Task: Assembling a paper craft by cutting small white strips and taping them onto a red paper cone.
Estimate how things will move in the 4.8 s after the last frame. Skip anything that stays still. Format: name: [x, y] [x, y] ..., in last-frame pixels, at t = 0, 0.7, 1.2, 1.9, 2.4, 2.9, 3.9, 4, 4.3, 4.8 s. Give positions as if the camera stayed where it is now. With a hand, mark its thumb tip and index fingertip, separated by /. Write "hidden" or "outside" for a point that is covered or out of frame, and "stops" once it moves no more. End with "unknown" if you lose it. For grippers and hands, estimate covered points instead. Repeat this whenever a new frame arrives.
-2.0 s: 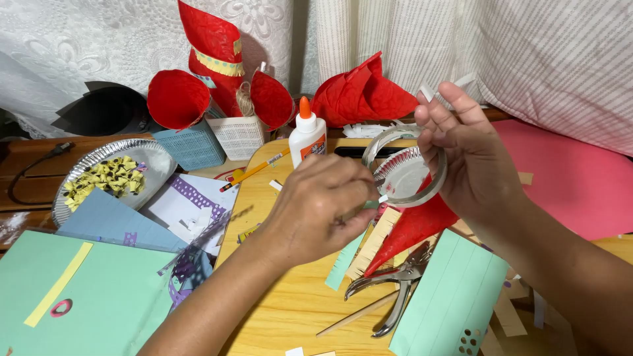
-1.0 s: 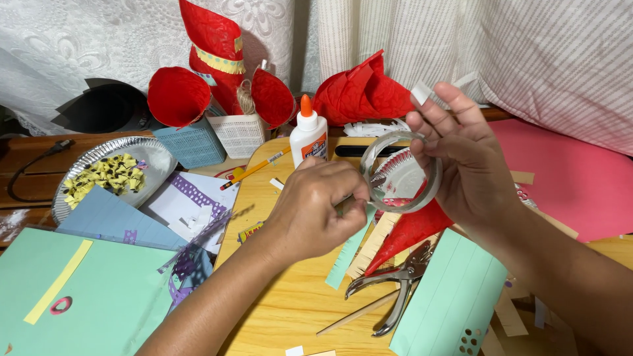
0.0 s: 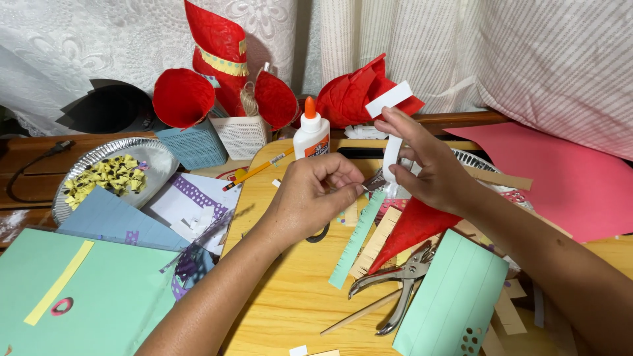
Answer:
roll of tape: [386, 182] hidden hidden [369, 161] [381, 168] [377, 162] stops
red paper cone: [415, 224] [415, 224] [415, 224] [415, 224] [428, 207] [403, 214] stops
white tape strip: [389, 99] [416, 86] [441, 75] [491, 97] [444, 135] [416, 139] stops
white tape strip: [392, 156] [386, 160] [390, 142] hidden hidden hidden hidden hidden hidden hidden
left hand: [355, 193]/[359, 185] [364, 193]/[374, 184] [372, 172]/[384, 163] [359, 172]/[361, 172] [403, 164]/[372, 169] [420, 175]/[380, 174] [427, 181]/[386, 182] stops
right hand: [392, 167]/[383, 112] [387, 178]/[378, 126] [382, 179]/[387, 109] [468, 175]/[491, 95] [457, 186]/[460, 119] [435, 188]/[431, 122] [430, 187]/[433, 126] [431, 189]/[433, 126] [427, 197]/[432, 126] [426, 198]/[433, 127]

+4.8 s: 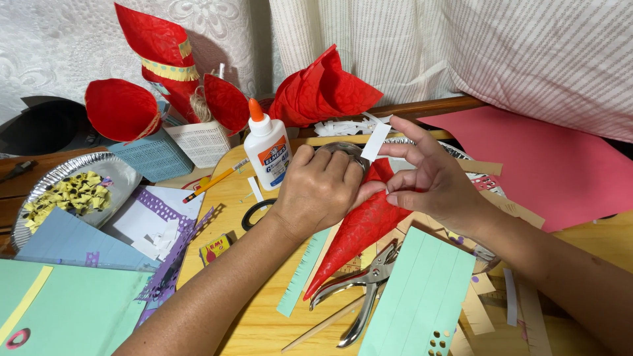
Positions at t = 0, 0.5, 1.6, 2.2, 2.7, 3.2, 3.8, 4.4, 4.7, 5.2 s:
red paper cone: [363, 221] [364, 221] [365, 223] [364, 216] [348, 243] [348, 245] [350, 233] [362, 186] [366, 185] [367, 183]
white tape strip: [376, 141] [375, 142] [375, 142] [378, 132] [387, 98] [400, 81] [380, 124] [398, 98] [391, 108] [398, 105]
left hand: [389, 184]/[344, 183] [386, 185]/[341, 183] [388, 186]/[339, 181] [349, 172]/[352, 176] [358, 189]/[362, 191] [348, 253]/[365, 167] [360, 242]/[366, 159] [374, 221]/[351, 122] [380, 223]/[351, 127] [379, 221]/[351, 127]
right hand: [391, 199]/[393, 122] [391, 199]/[393, 120] [392, 193]/[393, 121] [391, 203]/[405, 110] [392, 198]/[425, 78] [379, 164]/[385, 106] [375, 204]/[391, 113] [393, 176]/[424, 82] [384, 186]/[416, 89] [397, 173]/[425, 82]

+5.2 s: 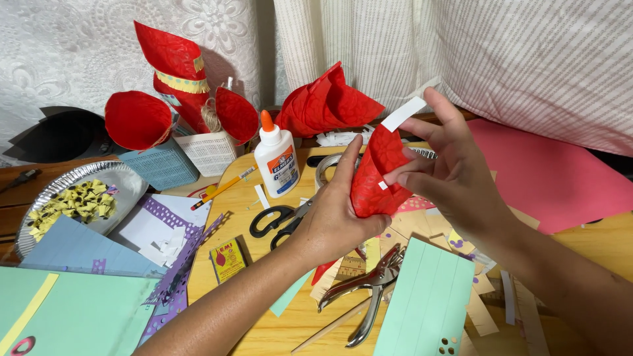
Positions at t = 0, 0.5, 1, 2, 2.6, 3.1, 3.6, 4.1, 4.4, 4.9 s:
red paper cone: [377, 184] [376, 185] [382, 205] [345, 239] [379, 183] [379, 184] [380, 185] [378, 188] [376, 194] [376, 194]
white tape strip: [404, 114] [401, 114] [406, 106] [377, 141] [418, 94] [415, 103] [416, 106] [413, 104] [406, 115] [402, 114]
left hand: [387, 221]/[358, 134] [386, 219]/[355, 136] [385, 201]/[392, 146] [343, 177]/[344, 176] [378, 223]/[382, 167] stops
right hand: [403, 176]/[427, 94] [392, 185]/[422, 102] [397, 192]/[442, 82] [366, 224]/[398, 128] [400, 170]/[460, 72] [396, 178]/[451, 82] [394, 181]/[452, 86] [391, 185]/[445, 91] [390, 183]/[444, 90] [391, 183]/[438, 93]

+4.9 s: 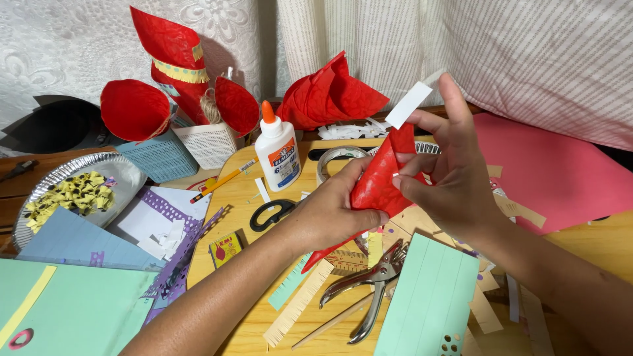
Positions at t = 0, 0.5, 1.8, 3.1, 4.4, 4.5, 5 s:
red paper cone: [380, 188] [381, 174] [373, 224] [371, 227] [372, 231] stops
white tape strip: [408, 105] [427, 88] [400, 107] [394, 111] [387, 116] stops
left hand: [386, 218]/[389, 164] [389, 200]/[373, 143] [375, 183]/[366, 194] [373, 190]/[363, 201] [376, 192]/[368, 203] [377, 194]/[366, 203] [376, 192]/[359, 205]
right hand: [396, 176]/[447, 83] [402, 170]/[465, 77] [389, 200]/[408, 116] [387, 206]/[404, 116] [393, 205]/[408, 125] stops

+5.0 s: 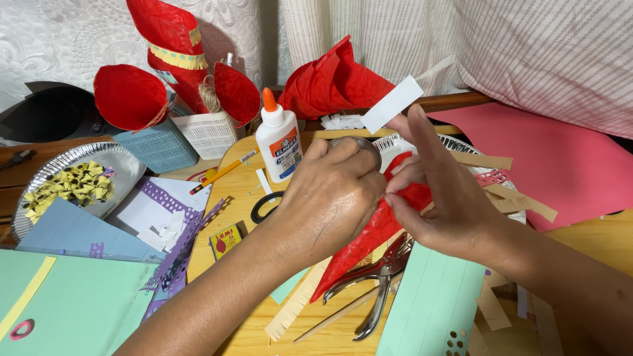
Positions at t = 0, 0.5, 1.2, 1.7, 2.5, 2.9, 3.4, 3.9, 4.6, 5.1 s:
red paper cone: [374, 225] [372, 223] [371, 224] [373, 220] [370, 224] [362, 223] [393, 194] [390, 204] stops
black-handled scissors: [269, 206] [269, 206] [269, 206] [269, 206] [269, 206] [269, 206] [269, 206] [269, 206] [290, 209] [280, 201]
white tape strip: [392, 104] [393, 102] [392, 103] [394, 98] [392, 103] [389, 103] [401, 88] [397, 113] [397, 127] [401, 123]
left hand: [381, 184]/[363, 197] [377, 185]/[361, 198] [370, 181]/[360, 199] [383, 181]/[357, 196] [381, 175]/[368, 197] [364, 177]/[357, 181] [324, 185]/[327, 181] [310, 178]/[316, 189] [273, 221]/[272, 219] [256, 222]/[256, 211]
right hand: [396, 195]/[417, 108] [395, 195]/[422, 107] [395, 198]/[417, 105] [395, 196]/[425, 96] [394, 202]/[423, 99] [388, 200]/[421, 101] [412, 176]/[445, 68] [427, 160]/[452, 52] [417, 148]/[419, 93] [418, 142]/[414, 116]

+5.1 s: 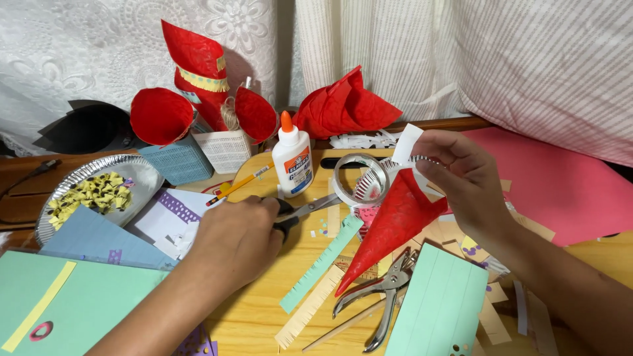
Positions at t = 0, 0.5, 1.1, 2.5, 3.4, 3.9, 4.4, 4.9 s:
black-handled scissors: [294, 214] [249, 139] [326, 190] [279, 174] [312, 187] [335, 200] [347, 204] [349, 203]
white tape strip: [407, 144] [405, 128] [379, 115] [328, 182] [355, 180] [393, 135] [381, 146] [379, 149]
left hand: [268, 234]/[267, 223] [281, 201]/[245, 139] [340, 223]/[331, 187] [322, 192]/[302, 165] [351, 211]/[331, 162] [345, 235]/[339, 171] [346, 241]/[357, 175] [347, 241]/[360, 178]
right hand: [422, 163]/[419, 139] [416, 120]/[414, 117] [391, 140]/[396, 86] [353, 200]/[357, 136] [367, 189]/[368, 191] [394, 149]/[387, 148] [382, 160]/[377, 159] [379, 163]/[376, 167]

